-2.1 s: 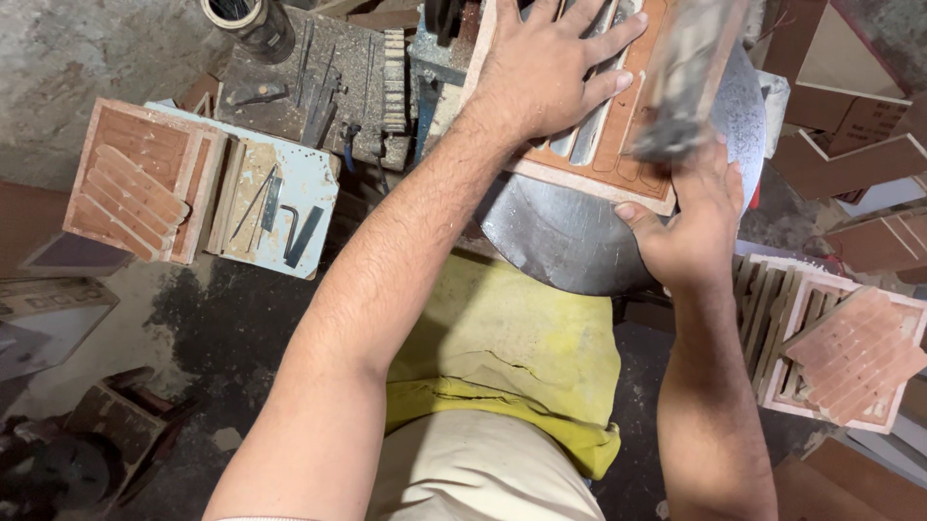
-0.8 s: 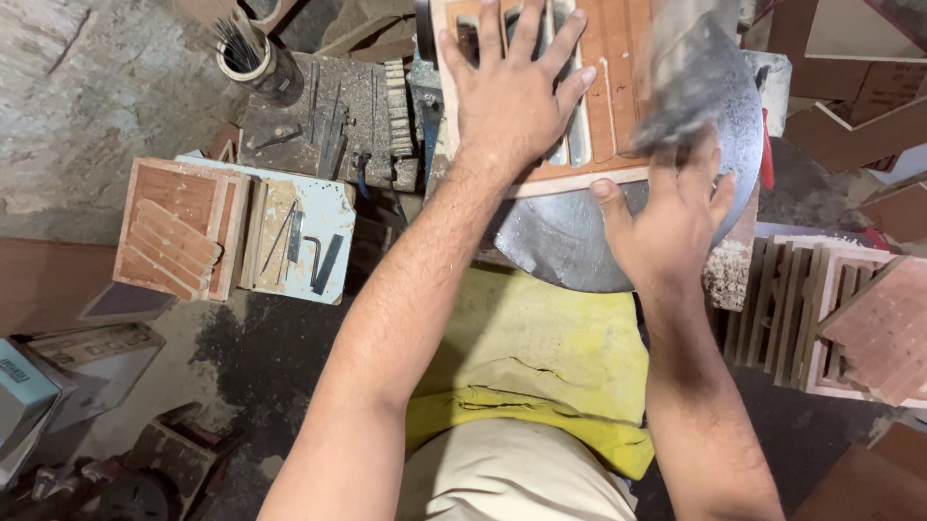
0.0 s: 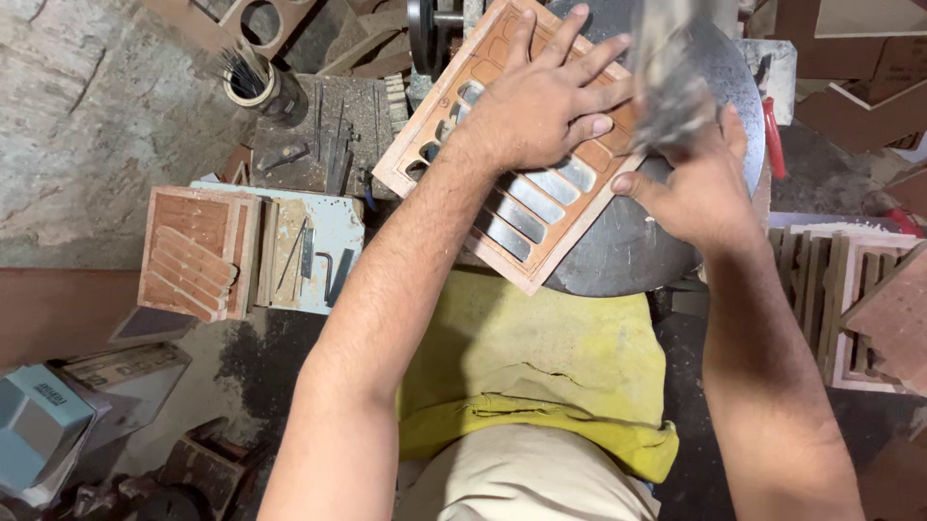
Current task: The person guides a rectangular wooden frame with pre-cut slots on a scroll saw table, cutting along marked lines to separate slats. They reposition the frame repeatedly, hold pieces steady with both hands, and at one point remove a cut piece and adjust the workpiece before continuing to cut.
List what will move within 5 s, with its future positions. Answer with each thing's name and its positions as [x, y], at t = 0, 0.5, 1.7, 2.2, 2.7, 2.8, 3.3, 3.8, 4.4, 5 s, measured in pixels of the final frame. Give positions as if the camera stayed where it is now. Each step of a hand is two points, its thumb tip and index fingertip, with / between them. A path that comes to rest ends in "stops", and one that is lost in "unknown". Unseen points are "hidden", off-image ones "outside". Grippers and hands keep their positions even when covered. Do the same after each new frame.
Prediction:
rectangular wooden panel with cut slots: [519, 142] [521, 154] [527, 182] [542, 203] [578, 229] [584, 231] [618, 240] [626, 236] [631, 230] [634, 220]
left hand: [607, 127]/[629, 88] [599, 120]/[618, 75] [577, 128]/[587, 71] [554, 154]/[551, 95] [553, 196]/[524, 134] [555, 203]/[523, 140] [569, 228]/[538, 164] [587, 196]/[574, 127] [586, 195]/[573, 124] [589, 181]/[576, 113]
right hand: [612, 186]/[644, 120] [621, 177]/[641, 137] [636, 155]/[659, 105] [637, 148]/[652, 108] [634, 140]/[662, 82] [634, 135]/[662, 76] [620, 127]/[624, 90] [625, 118]/[638, 72] [719, 266]/[734, 219] [723, 257]/[737, 204]

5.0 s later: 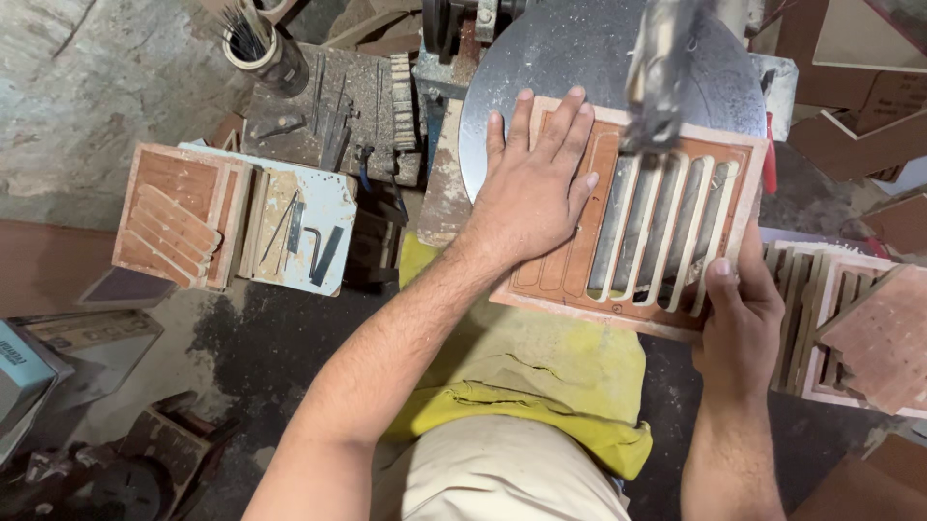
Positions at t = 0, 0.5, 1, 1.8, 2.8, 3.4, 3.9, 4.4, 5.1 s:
rectangular wooden panel with cut slots: [630, 217] [633, 220] [631, 215] [634, 206] [637, 192] [636, 179] [634, 189] [637, 183] [641, 181]
left hand: [589, 175]/[582, 105] [588, 183]/[581, 114] [589, 177]/[583, 107] [593, 165]/[587, 95] [596, 150]/[590, 81] [602, 139]/[595, 71] [601, 150]/[596, 84] [607, 144]/[602, 78] [607, 140]/[604, 73]
right hand: [715, 260]/[731, 210] [721, 260]/[732, 211] [716, 260]/[732, 207] [721, 247]/[736, 197] [727, 234]/[740, 180] [729, 227]/[744, 179] [719, 245]/[734, 198] [724, 244]/[744, 199] [725, 239]/[745, 195]

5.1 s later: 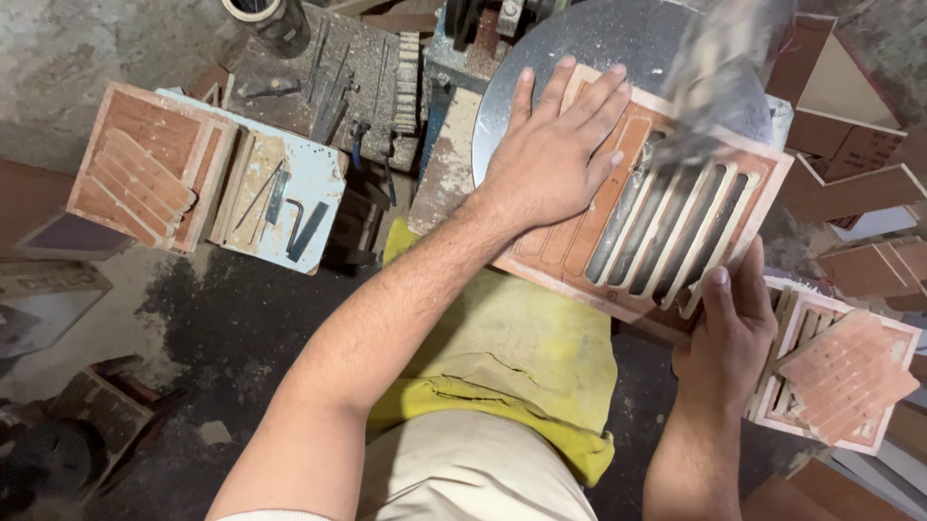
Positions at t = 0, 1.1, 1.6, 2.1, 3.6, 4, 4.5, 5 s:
rectangular wooden panel with cut slots: [642, 200] [642, 197] [638, 194] [643, 184] [649, 162] [647, 174] [654, 158] [652, 163]
left hand: [615, 154]/[622, 86] [612, 154]/[613, 83] [613, 150]/[614, 80] [616, 140]/[618, 71] [624, 119]/[626, 46] [624, 130]/[630, 58] [632, 116]/[636, 46] [603, 175]/[617, 118]
right hand: [715, 267]/[738, 226] [722, 254]/[738, 211] [719, 252]/[740, 203] [724, 245]/[741, 198] [731, 227]/[749, 177] [726, 236]/[744, 194] [731, 224]/[746, 180] [728, 234]/[743, 183]

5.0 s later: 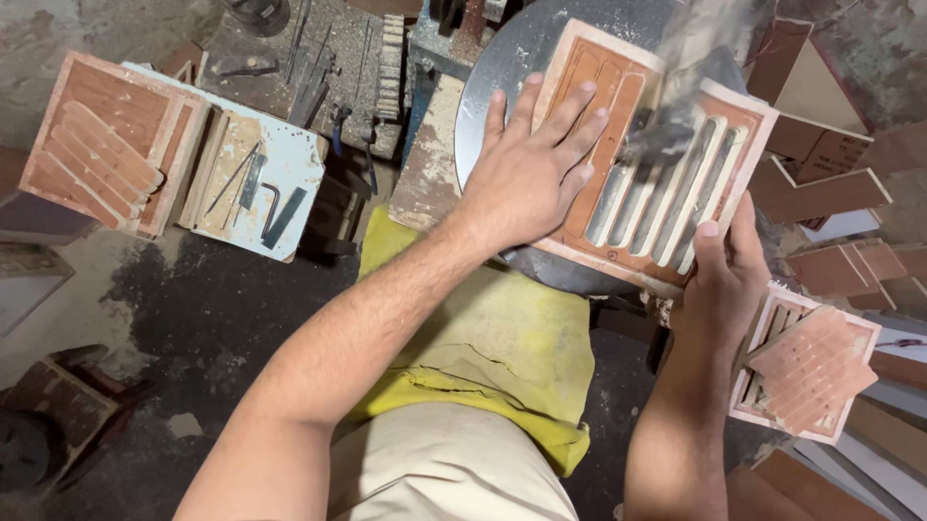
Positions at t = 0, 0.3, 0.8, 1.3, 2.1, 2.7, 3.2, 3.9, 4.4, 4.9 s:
rectangular wooden panel with cut slots: [634, 156] [641, 147] [647, 141] [648, 133] [651, 120] [654, 112] [659, 103] [663, 91] [661, 86] [674, 95]
left hand: [586, 167]/[602, 109] [592, 158]/[606, 102] [596, 148]/[612, 93] [600, 141]/[616, 84] [606, 130]/[620, 74] [609, 119]/[624, 62] [614, 109]/[627, 53] [620, 95]/[630, 38] [626, 87]/[634, 27] [617, 94]/[631, 35]
right hand: [707, 229]/[723, 178] [710, 219]/[727, 166] [711, 214]/[726, 162] [716, 204]/[734, 151] [725, 188]/[742, 141] [728, 180]/[743, 132] [733, 166]/[742, 125] [738, 160]/[753, 117] [742, 159]/[754, 112] [749, 166]/[760, 115]

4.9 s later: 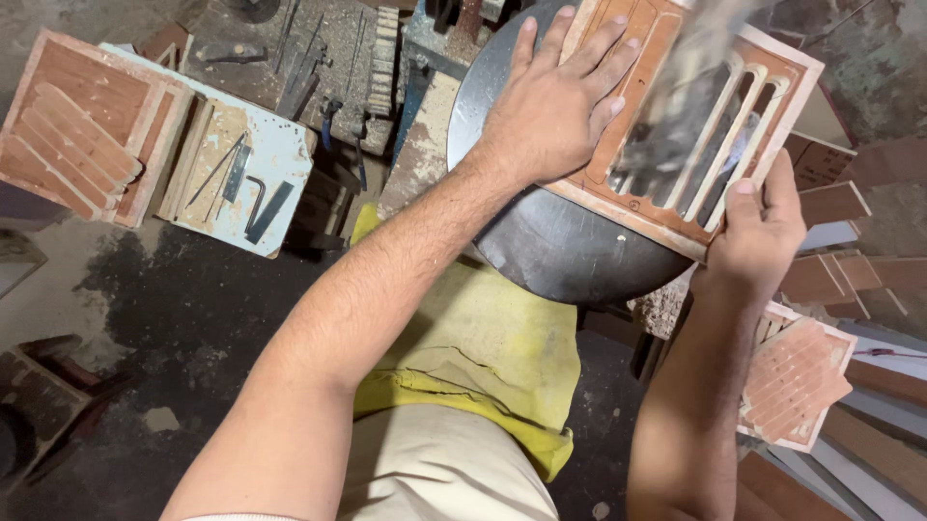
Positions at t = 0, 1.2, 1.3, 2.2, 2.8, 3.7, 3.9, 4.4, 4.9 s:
rectangular wooden panel with cut slots: [669, 104] [664, 87] [663, 87] [643, 82] [600, 86] [533, 114] [530, 116] [515, 122] [515, 120]
left hand: [613, 100]/[629, 42] [622, 84]/[636, 25] [620, 85]/[636, 26] [593, 95]/[606, 33] [564, 118]/[584, 63] [583, 162]/[632, 72] [575, 171]/[623, 67] [574, 173]/[608, 64] [576, 167]/[618, 59]
right hand: [741, 180]/[753, 129] [742, 164]/[757, 119] [741, 166]/[762, 125] [576, 225]/[651, 180] [566, 197]/[644, 148] [591, 208]/[614, 143] [598, 200]/[618, 137] [585, 254]/[616, 203] [591, 245]/[605, 194]

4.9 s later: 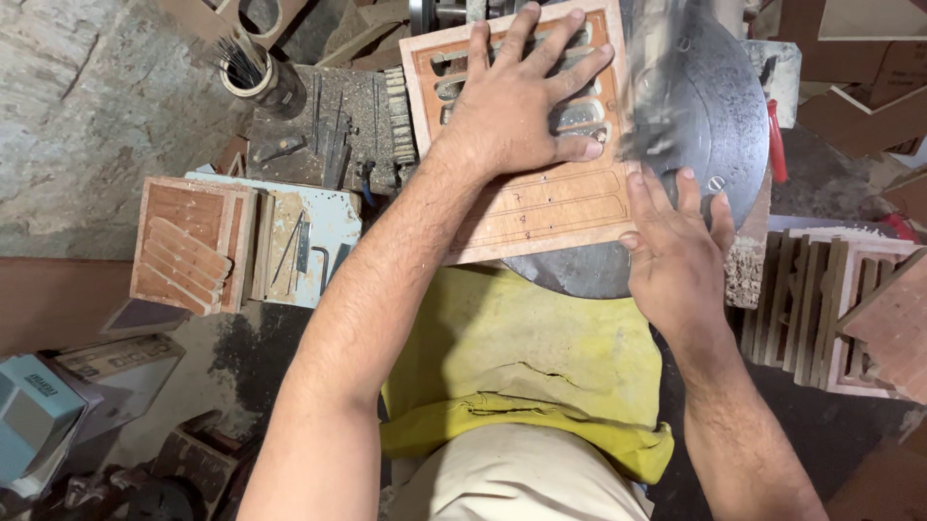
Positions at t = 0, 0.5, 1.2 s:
rectangular wooden panel with cut slots: [521, 136] [516, 140] [520, 176]
left hand: [593, 162]/[605, 49] [590, 164]/[592, 40] [586, 168]/[597, 83]
right hand: [631, 233]/[630, 179] [626, 233]/[636, 172] [641, 213]/[635, 164]

